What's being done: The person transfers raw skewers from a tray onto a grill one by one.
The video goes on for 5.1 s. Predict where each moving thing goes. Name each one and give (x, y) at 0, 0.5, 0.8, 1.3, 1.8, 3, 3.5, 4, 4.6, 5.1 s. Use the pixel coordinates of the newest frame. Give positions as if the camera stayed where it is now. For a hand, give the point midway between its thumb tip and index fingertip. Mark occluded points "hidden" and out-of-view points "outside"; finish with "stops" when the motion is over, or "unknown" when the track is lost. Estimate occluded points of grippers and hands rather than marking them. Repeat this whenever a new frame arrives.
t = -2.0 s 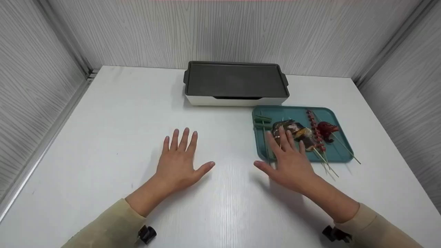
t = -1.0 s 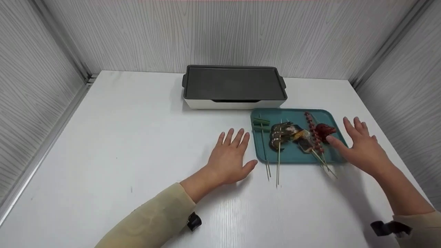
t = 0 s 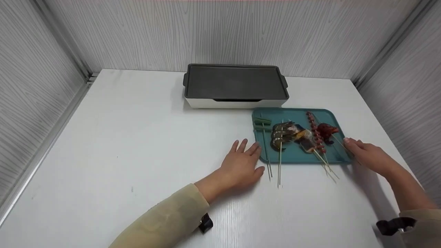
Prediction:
teal plastic tray: (301, 136) (301, 136) (301, 136) (286, 136) (265, 137) (234, 136) stops
green vegetable skewer: (263, 125) (263, 125) (263, 125) (263, 125) (263, 125) (263, 125) (263, 125) (263, 125) (206, 121) (202, 111)

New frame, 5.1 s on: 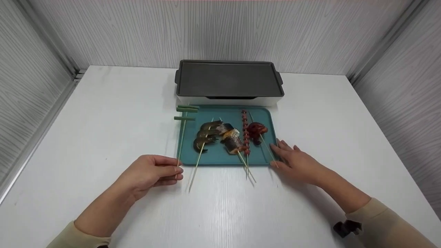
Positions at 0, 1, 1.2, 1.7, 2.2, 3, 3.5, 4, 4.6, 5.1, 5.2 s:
green vegetable skewer: (186, 114) (188, 66) (189, 68) (192, 72) stops
left hand: (179, 163) (185, 106) (186, 104) (190, 101) (188, 106) (173, 145) (180, 165) (186, 171) (192, 173) stops

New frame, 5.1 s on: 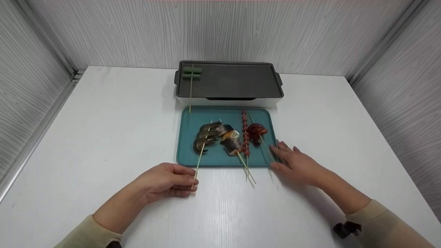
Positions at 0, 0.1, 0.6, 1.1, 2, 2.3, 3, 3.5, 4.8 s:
shrimp skewer: (206, 136) (206, 136) (205, 137) (206, 134) (212, 89) (213, 79) (213, 72) (210, 76) (210, 77)
left hand: (193, 174) (194, 173) (195, 173) (195, 171) (206, 127) (211, 112) (216, 99) (214, 101) (213, 127)

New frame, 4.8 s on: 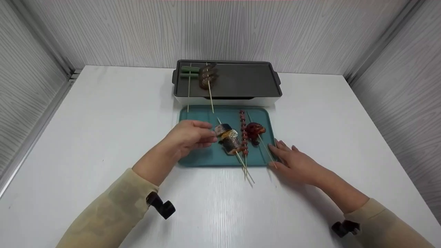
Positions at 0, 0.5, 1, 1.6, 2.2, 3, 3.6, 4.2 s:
fish chunk skewer: (228, 138) (228, 138) (228, 138) (228, 138) (226, 139) (222, 138) (228, 131) (236, 111)
left hand: (211, 127) (220, 158) (237, 169) (248, 173) (245, 177) (228, 176) (230, 170) (236, 150)

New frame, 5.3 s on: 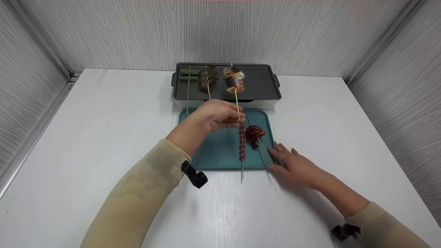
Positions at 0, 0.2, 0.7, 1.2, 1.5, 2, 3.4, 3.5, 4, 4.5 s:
left hand: (239, 109) (240, 106) (240, 103) (237, 103) (234, 100) (213, 115) (189, 147) (189, 147) unknown

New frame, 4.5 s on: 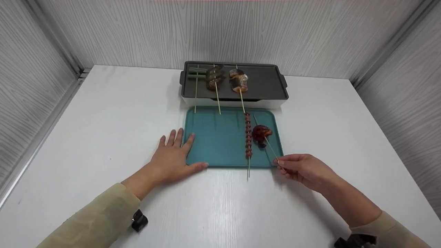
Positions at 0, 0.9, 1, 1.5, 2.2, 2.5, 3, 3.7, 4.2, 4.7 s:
red octopus skewer: (262, 134) (280, 108) (282, 98) (280, 76) (274, 80) stops
right hand: (273, 159) (291, 141) (291, 131) (283, 101) (275, 98) (276, 100) (284, 115) (268, 153) (254, 166) (249, 167)

